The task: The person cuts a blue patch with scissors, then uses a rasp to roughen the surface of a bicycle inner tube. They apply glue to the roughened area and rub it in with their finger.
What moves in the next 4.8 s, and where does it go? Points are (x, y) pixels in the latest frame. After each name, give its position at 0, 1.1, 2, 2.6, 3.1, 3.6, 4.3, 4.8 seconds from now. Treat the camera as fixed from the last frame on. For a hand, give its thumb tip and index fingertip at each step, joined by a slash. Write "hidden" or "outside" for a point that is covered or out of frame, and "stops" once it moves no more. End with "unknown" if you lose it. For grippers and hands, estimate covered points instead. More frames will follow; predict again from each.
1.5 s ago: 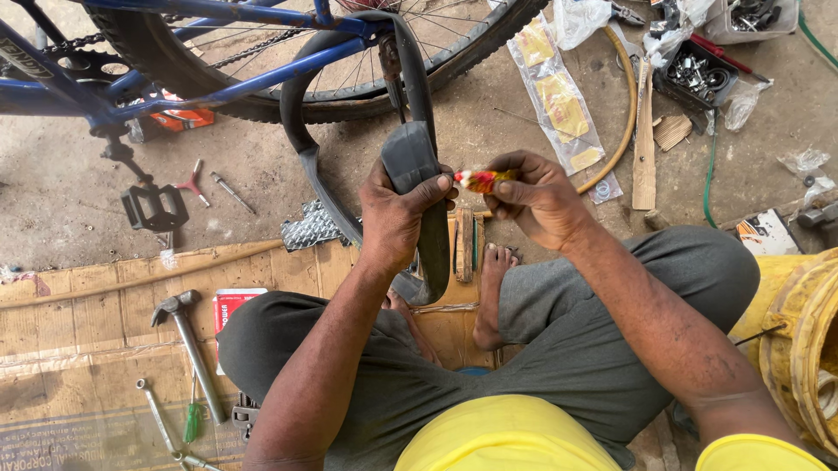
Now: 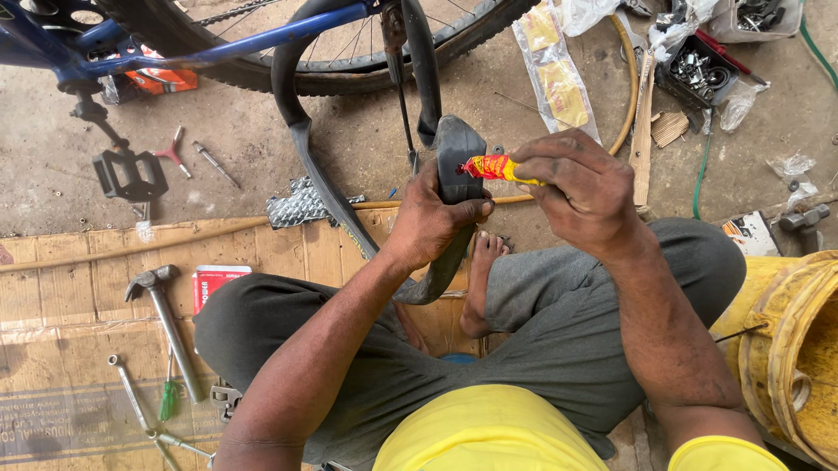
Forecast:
black bicycle inner tube: (458, 152) (418, 134) (417, 131) (412, 129) (421, 131) (433, 134) (459, 143) (470, 157)
red and yellow glue tube: (503, 169) (545, 140) (498, 174) (501, 167) (507, 182) (507, 192) (522, 216) (577, 218)
left hand: (490, 206)/(469, 177) (447, 162)/(434, 140) (453, 168)/(432, 133) (447, 151)/(427, 137) (457, 162)/(435, 143) (468, 166)/(446, 149) (488, 192)/(468, 159) (494, 209)/(472, 179)
right hand: (525, 179)/(522, 173) (563, 147)/(569, 120) (517, 175)/(509, 155) (503, 184)/(508, 163) (485, 207)/(504, 161) (478, 204)/(494, 168) (530, 203)/(496, 191) (560, 222)/(574, 212)

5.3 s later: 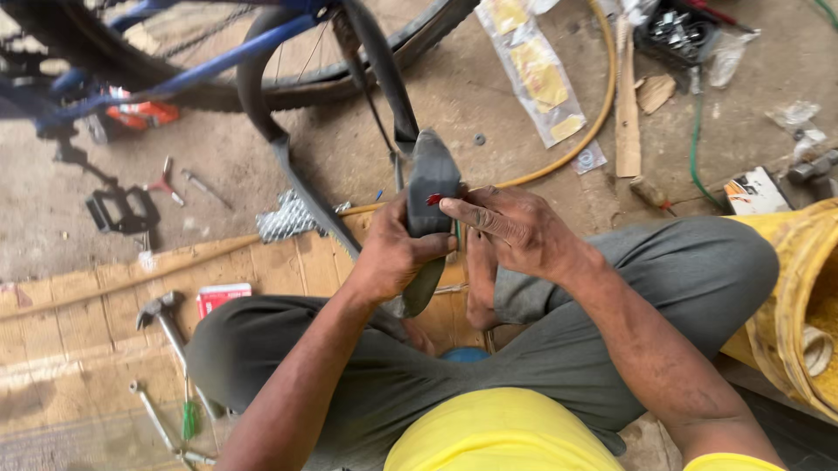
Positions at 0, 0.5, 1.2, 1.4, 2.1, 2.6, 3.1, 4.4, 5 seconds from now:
black bicycle inner tube: (432, 183) (433, 176) (437, 178) (436, 178) (433, 171) (424, 170) (421, 170) (284, 159) (390, 164)
red and yellow glue tube: (572, 212) (593, 221) (593, 221) (593, 221) (593, 221) (593, 221) hidden hidden hidden
left hand: (453, 241)/(447, 203) (452, 240)/(447, 207) (455, 246)/(446, 216) (455, 245)/(445, 210) (454, 242)/(447, 204) (448, 239)/(446, 191) (445, 240)/(446, 177) (333, 210)/(305, 164) (428, 223)/(415, 169)
right hand: (479, 226)/(446, 205) (465, 229)/(428, 193) (473, 241)/(434, 194) (468, 244)/(431, 195) (467, 239)/(428, 195) (461, 238)/(420, 202) (467, 241)/(424, 213) (370, 259)/(361, 256) (476, 242)/(450, 237)

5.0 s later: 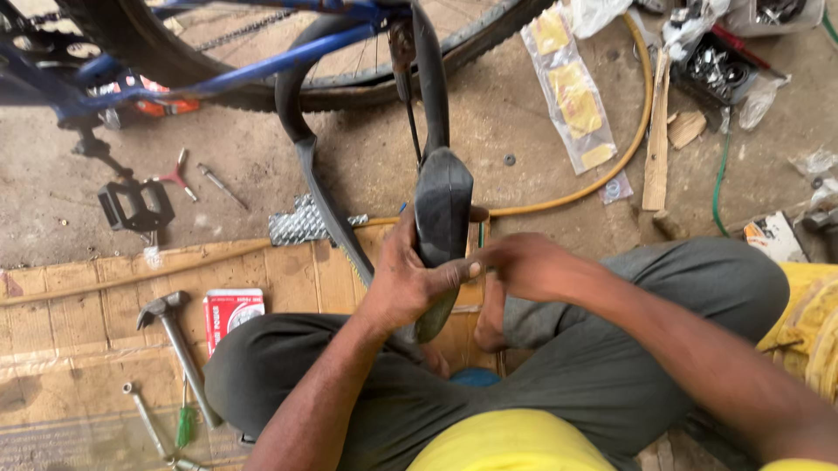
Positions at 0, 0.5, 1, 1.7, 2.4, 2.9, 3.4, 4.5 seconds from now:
black bicycle inner tube: (443, 203) (465, 191) (460, 205) (456, 215) (454, 191) (466, 207) (431, 178) (427, 186)
small blue patch: hidden hidden hidden hidden hidden hidden (503, 190) (482, 202)
left hand: (478, 270)/(467, 209) (501, 260)/(491, 207) (501, 277)/(488, 213) (496, 300)/(484, 228) (496, 259)/(482, 205) (503, 288)/(497, 223) (473, 219)/(453, 189) (472, 214)/(444, 188)
right hand: (504, 271)/(478, 263) (490, 277)/(486, 274) (494, 273)/(479, 260) (498, 269)/(482, 252) (501, 263)/(481, 258) (498, 265)/(494, 262) (507, 205)/(503, 188) (492, 207)/(506, 167)

